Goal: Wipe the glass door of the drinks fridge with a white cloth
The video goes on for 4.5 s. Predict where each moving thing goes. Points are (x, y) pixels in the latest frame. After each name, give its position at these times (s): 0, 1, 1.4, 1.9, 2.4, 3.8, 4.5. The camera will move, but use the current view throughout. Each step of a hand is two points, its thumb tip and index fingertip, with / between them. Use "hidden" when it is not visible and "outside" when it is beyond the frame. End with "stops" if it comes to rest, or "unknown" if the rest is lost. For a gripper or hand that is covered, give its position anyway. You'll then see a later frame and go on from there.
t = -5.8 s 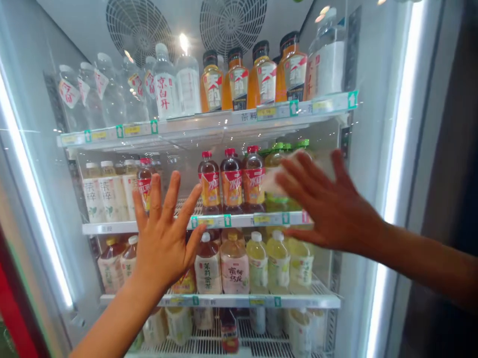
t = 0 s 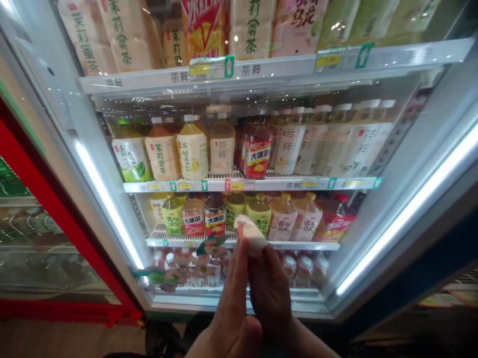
white cloth: (251, 234) (139, 140) (133, 131) (168, 77) (204, 232) (138, 122) (210, 103)
right hand: (242, 256)/(245, 220) (169, 196)/(126, 151) (163, 172)/(128, 127) (186, 191)/(161, 145) (216, 252)/(201, 230) (169, 181)/(142, 153) (229, 178)/(201, 132)

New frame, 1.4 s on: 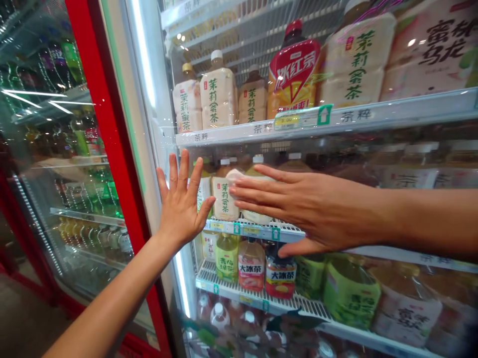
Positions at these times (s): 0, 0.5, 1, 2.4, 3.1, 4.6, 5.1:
white cloth: (238, 183) (287, 133) (286, 301) (234, 170) (323, 152) (308, 94) (244, 198)
left hand: (215, 198)/(200, 159) (243, 228)/(233, 192) (259, 285)/(257, 259) (219, 232)/(217, 202) (266, 207)/(279, 164) (245, 204)/(247, 161) unknown
right hand: (269, 231)/(232, 178) (291, 256)/(262, 197) (309, 342)/(283, 297) (265, 237)/(232, 200) (353, 246)/(317, 187) (316, 220)/(287, 153) (288, 245)/(246, 193)

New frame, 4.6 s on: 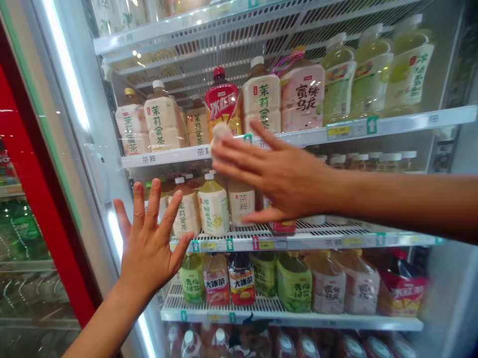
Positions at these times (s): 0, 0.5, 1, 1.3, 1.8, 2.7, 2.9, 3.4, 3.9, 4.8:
white cloth: (222, 137) (187, 224) (339, 165) (449, 241) outside (332, 143) (281, 103) (153, 142) (132, 126) (221, 257)
right hand: (244, 238)/(215, 183) (227, 264)/(187, 220) (301, 255)/(314, 203) (368, 281)/(413, 239) outside (328, 221)/(331, 151) (277, 206)/(260, 144) (188, 205)/(147, 161) (167, 205)/(127, 162) (242, 307)/(217, 249)

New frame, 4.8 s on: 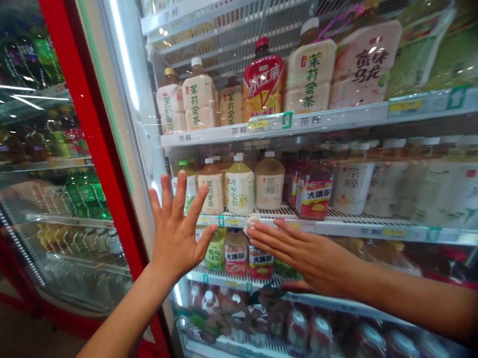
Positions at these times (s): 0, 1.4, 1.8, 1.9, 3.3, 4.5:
white cloth: (252, 224) (397, 276) (449, 270) (469, 213) (180, 193) (299, 194)
left hand: (214, 221)/(207, 184) (298, 271)/(312, 248) (280, 267)/(287, 244) (270, 264)/(273, 242) (186, 260)/(170, 241) (260, 262)/(252, 239)
right hand: (270, 266)/(251, 216) (347, 288)/(382, 259) (371, 285)/(425, 263) (368, 263)/(431, 237) (193, 260)/(177, 224) (289, 265)/(284, 226)

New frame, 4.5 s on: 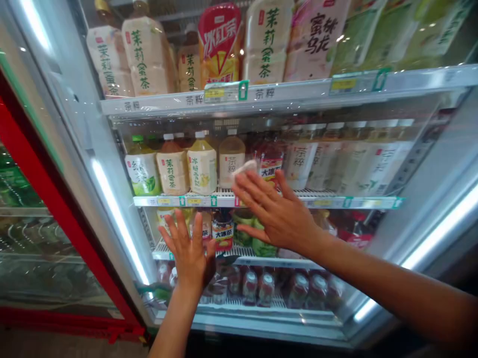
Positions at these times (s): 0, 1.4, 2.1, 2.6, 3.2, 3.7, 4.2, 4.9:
white cloth: (246, 171) (282, 218) (221, 216) (255, 226) hidden hidden hidden hidden
left hand: (212, 237)/(200, 216) (208, 245)/(192, 225) (188, 244)/(169, 225) (216, 239)/(207, 217) (257, 180)/(279, 140) (225, 140)/(246, 81) (183, 126)/(178, 61) unknown
right hand: (235, 237)/(230, 201) (249, 243)/(268, 219) (204, 251)/(210, 224) (231, 241)/(240, 214) (300, 181)/(317, 143) (273, 153)/(255, 66) (221, 127)/(188, 55) (154, 105)/(114, 26)

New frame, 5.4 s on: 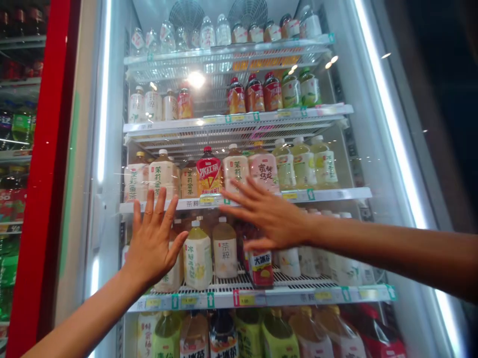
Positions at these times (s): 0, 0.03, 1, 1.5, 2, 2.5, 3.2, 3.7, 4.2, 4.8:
left hand: (185, 229)/(178, 196) (191, 229)/(185, 195) (287, 211)/(298, 172) (266, 214)/(270, 176) (242, 210)/(241, 173) (184, 223)/(177, 189) (167, 259)/(153, 225) (232, 233)/(217, 198) (247, 251)/(266, 221) (227, 246)/(247, 222)
right hand: (244, 241)/(221, 198) (253, 250)/(226, 207) (315, 206)/(317, 157) (318, 198)/(317, 152) (275, 229)/(259, 180) (214, 237)/(194, 190) (188, 284)/(161, 240) (229, 254)/(220, 203) (301, 263)/(284, 224) (302, 271)/(283, 240)

